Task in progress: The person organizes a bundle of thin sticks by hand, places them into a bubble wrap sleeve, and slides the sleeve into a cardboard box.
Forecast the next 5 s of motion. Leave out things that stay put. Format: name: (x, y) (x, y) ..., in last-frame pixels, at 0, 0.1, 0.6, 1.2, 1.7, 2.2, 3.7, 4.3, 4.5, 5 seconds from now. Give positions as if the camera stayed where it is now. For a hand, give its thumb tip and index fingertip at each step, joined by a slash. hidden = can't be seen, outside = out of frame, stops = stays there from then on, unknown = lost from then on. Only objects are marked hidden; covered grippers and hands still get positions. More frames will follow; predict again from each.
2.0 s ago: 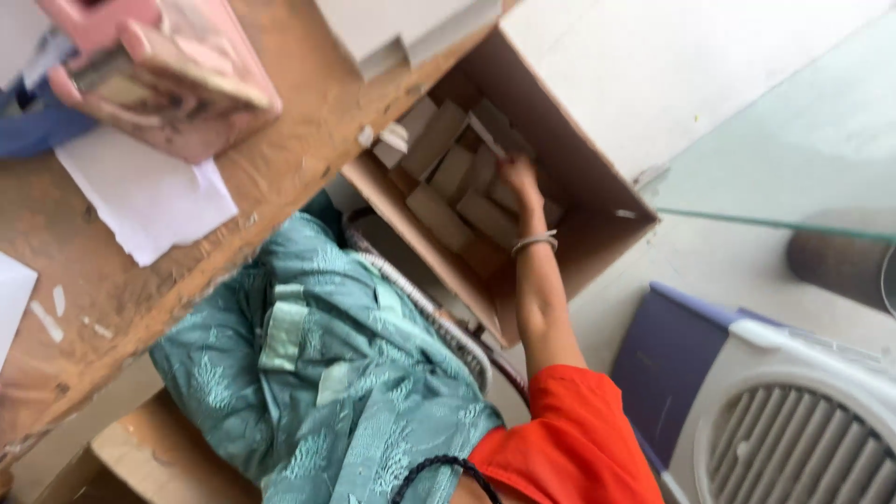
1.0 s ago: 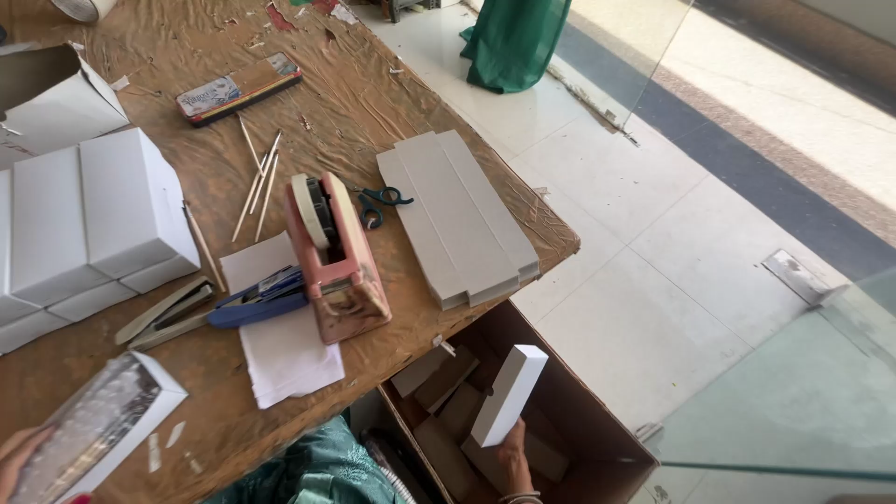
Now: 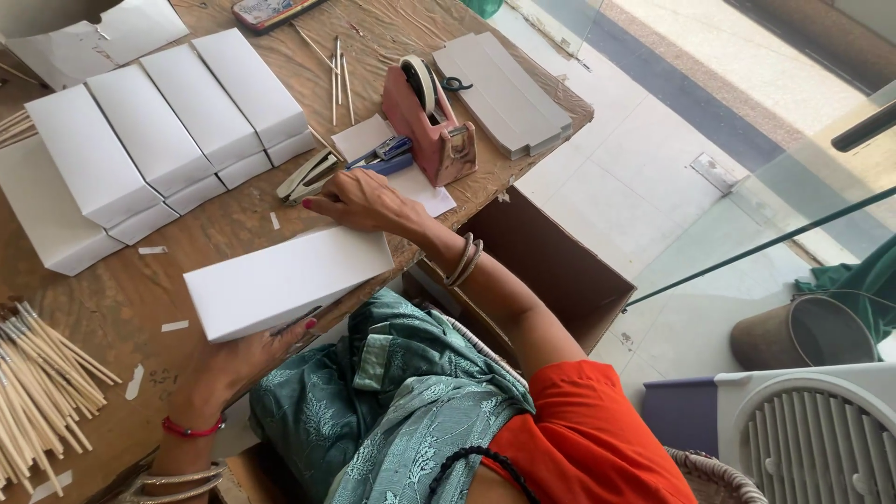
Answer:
white cardboard box lid: (290, 281) (291, 282) (289, 291) (279, 289) (303, 300) (296, 325) (294, 287) (291, 294) stops
left hand: (307, 326)/(292, 306) (307, 327)/(291, 312) (295, 333)/(295, 310) (301, 317)/(226, 302) (263, 388)/(256, 376) (317, 349)/(251, 297) (276, 313)/(273, 309) (270, 324)/(268, 316) (278, 322)/(269, 313) (280, 343)/(282, 310)
right hand: (304, 206)/(343, 219) (304, 204)/(343, 218) (298, 209)/(317, 210) (348, 291)/(309, 240) (313, 346)/(240, 324) (336, 354)/(278, 290) (447, 125)/(447, 134) (453, 163)/(455, 169) (378, 249)/(358, 289) (325, 299)/(302, 338)

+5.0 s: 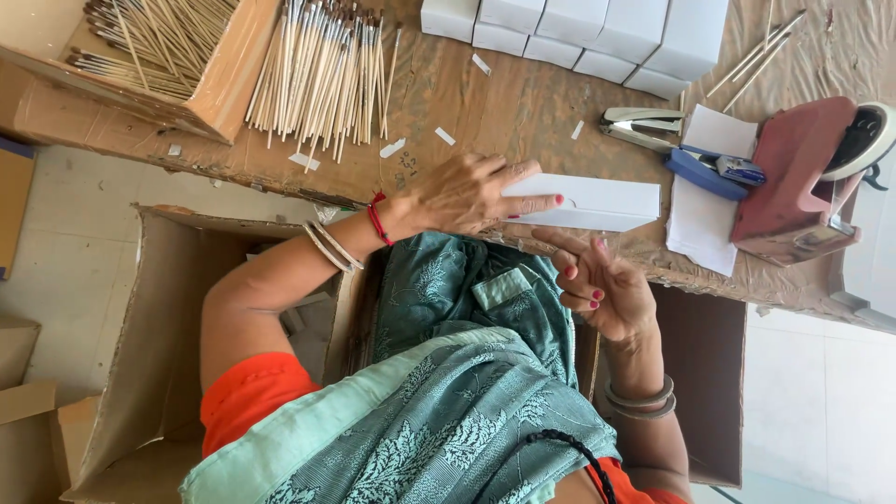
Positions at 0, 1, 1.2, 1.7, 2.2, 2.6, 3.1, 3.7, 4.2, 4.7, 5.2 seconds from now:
white cardboard box lid: (574, 203) (592, 159) (597, 159) (576, 157) (589, 212) (575, 173) (619, 162) (593, 197) (584, 199) (584, 200) (589, 181)
left hand: (521, 215)/(558, 200) (595, 163)/(601, 154) (598, 165)/(601, 150) (573, 167)/(585, 148) (586, 247)/(595, 208) (560, 203)/(595, 189) (544, 207)/(572, 140) (549, 196)/(559, 192) (538, 201)/(546, 196) (526, 207)/(559, 193) (512, 200)/(538, 117)
right hand: (606, 236)/(544, 233) (867, 245)/(853, 238) (847, 229)/(827, 234) (790, 256)/(787, 263) (728, 242)/(597, 244) (670, 235)/(587, 208) (856, 231)/(872, 220) (848, 244)/(836, 243) (776, 258)/(744, 264) (615, 209)/(545, 220) (655, 222)/(670, 185)

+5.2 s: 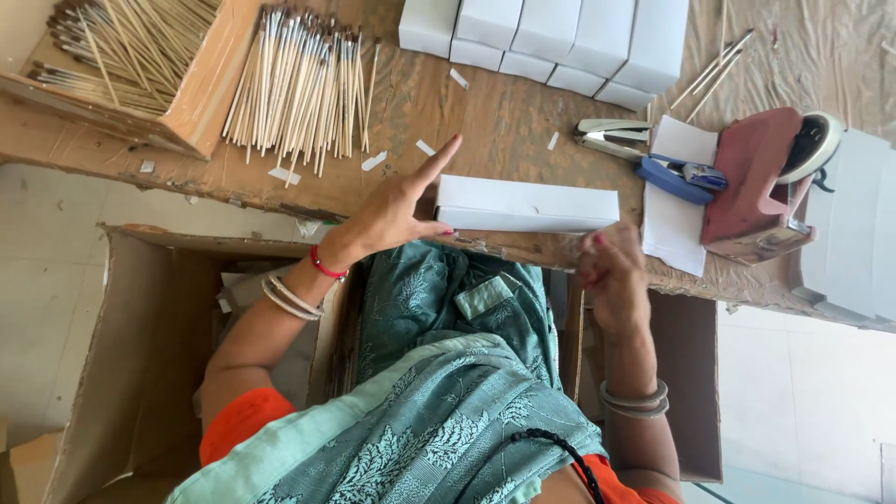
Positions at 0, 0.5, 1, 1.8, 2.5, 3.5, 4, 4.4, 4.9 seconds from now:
white cardboard box lid: (526, 206) (494, 173) (506, 173) (512, 229) (513, 216) (453, 138) (497, 189) outside outside
left hand: (460, 230)/(471, 153) (502, 175)/(501, 163) (513, 179)/(503, 161) (507, 255)/(499, 242) (485, 294)/(478, 269) (440, 198)/(432, 122) (478, 229)/(467, 163) (382, 18)/outside outside
right hand: (595, 238)/(605, 203) (746, 233)/(751, 226) (785, 234)/(772, 237) (616, 266)/(527, 282) (530, 227)/(465, 247) (477, 193)/(465, 170) (496, 204)/(498, 172) (479, 218)/(484, 180) (481, 233)/(488, 200)

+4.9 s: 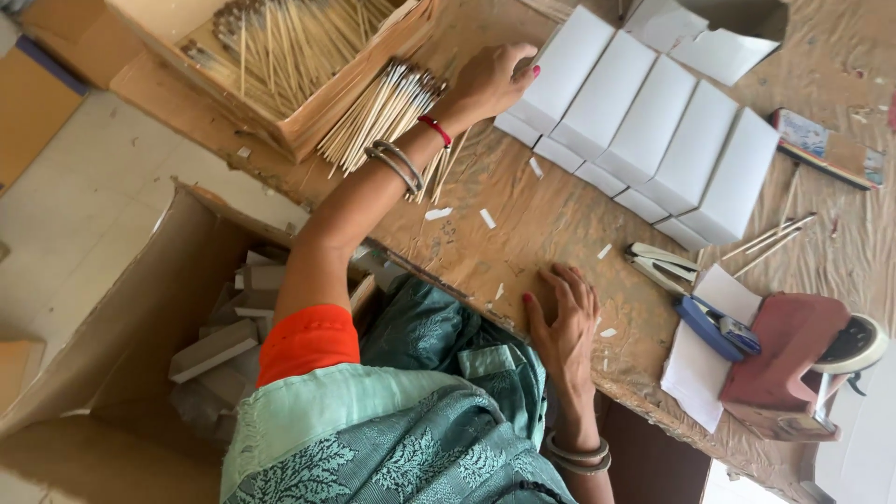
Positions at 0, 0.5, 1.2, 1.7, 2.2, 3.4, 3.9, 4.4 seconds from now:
white cardboard box lid: (561, 67) hidden hidden hidden hidden (518, 109) stops
open white box tray: hidden hidden (324, 272) (578, 297) hidden (515, 223) stops
clear bubble wrap sheet: hidden hidden hidden (304, 327) (298, 317) (368, 339) (461, 374) (511, 244)
left hand: (533, 70)/(530, 55) (242, 307)/(236, 315) (297, 296)/(296, 292) (350, 311)/(352, 308) (279, 304)/(270, 303) (342, 309)/(340, 284) (475, 381)/(500, 362) (499, 165)/(495, 144)
right hand: (529, 297)/(547, 271) (526, 292)/(552, 280) (379, 325)/(377, 316) (596, 314)/(582, 282) (544, 300)/(564, 289) (428, 318)/(430, 303) (505, 405)/(513, 324) (587, 247)/(608, 236)

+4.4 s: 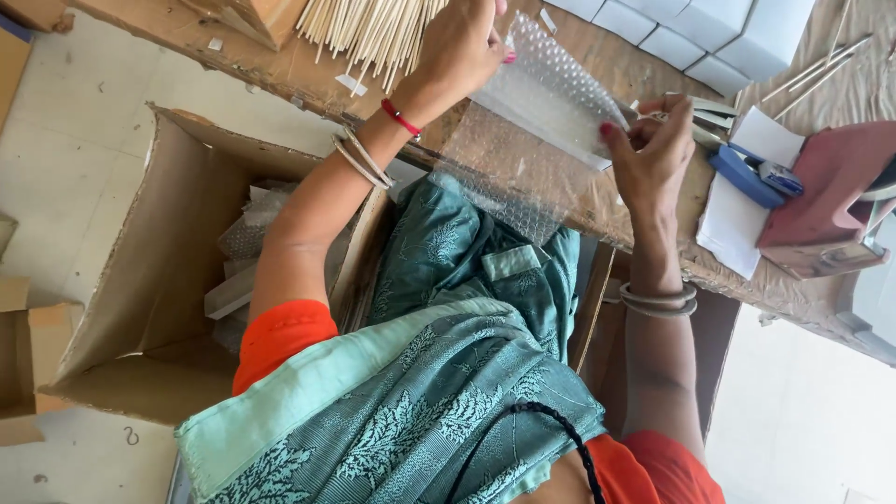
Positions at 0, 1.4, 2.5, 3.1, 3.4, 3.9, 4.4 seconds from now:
clear bubble wrap sheet: (532, 129) (561, 128) (545, 151) stops
white tissue paper sheet: (739, 207) (739, 207) (711, 219) (675, 183) (601, 98) (563, 125) (583, 137)
left hand: (512, 34)/(505, 5) (502, 104)/(547, 87) (673, 225)/(697, 226) (650, 142)/(698, 135) (543, 43)/(531, 51) (520, 54)/(527, 48) (539, 139)/(561, 123)
right hand: (618, 123)/(643, 107) (649, 286)/(640, 288) (769, 192)/(750, 204) (645, 183)/(690, 137) (661, 124)/(669, 127) (597, 154)/(617, 152) (782, 187)/(784, 163)

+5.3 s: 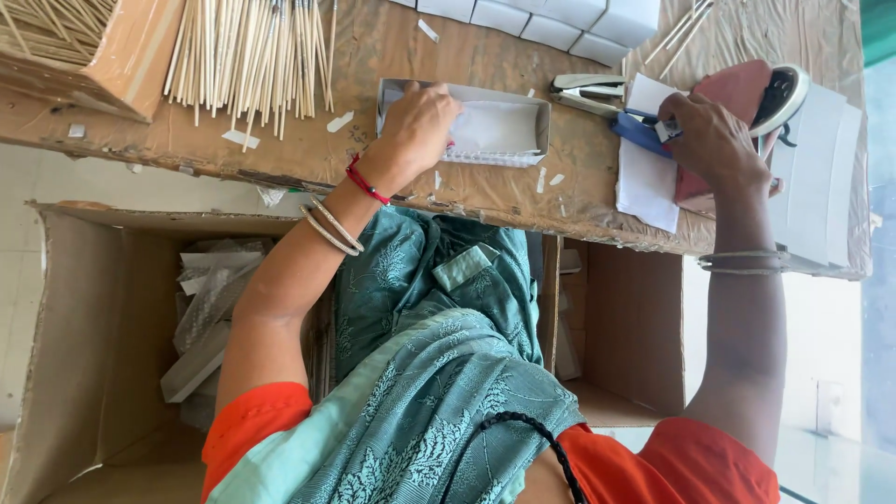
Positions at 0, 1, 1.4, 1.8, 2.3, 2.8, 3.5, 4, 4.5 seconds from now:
white tissue paper sheet: (476, 126) (417, 139) stops
small blue packet: (668, 130) (426, 138) (426, 138) (426, 138) (426, 138) hidden hidden hidden hidden
bundle of thin wooden paintbrushes: (263, 56) (221, 46) (153, 12) (314, 156) (482, 312) (474, 330) (485, 293) (501, 280) (500, 281)
left hand: (445, 132)/(457, 113) (298, 35)/outside outside (371, 186)/(360, 175) (446, 289)/(460, 271) (450, 301)/(491, 291) (442, 282)/(448, 276) (428, 251)/(442, 266) (440, 256)/(442, 268)
right hand: (682, 145)/(671, 117) (493, 191)/(486, 187) (495, 191)/(493, 187) (478, 226)/(480, 209) (463, 325)/(460, 296) (448, 354)/(446, 329) (450, 327)/(453, 301) (468, 312)/(466, 301) (464, 314)/(461, 304)

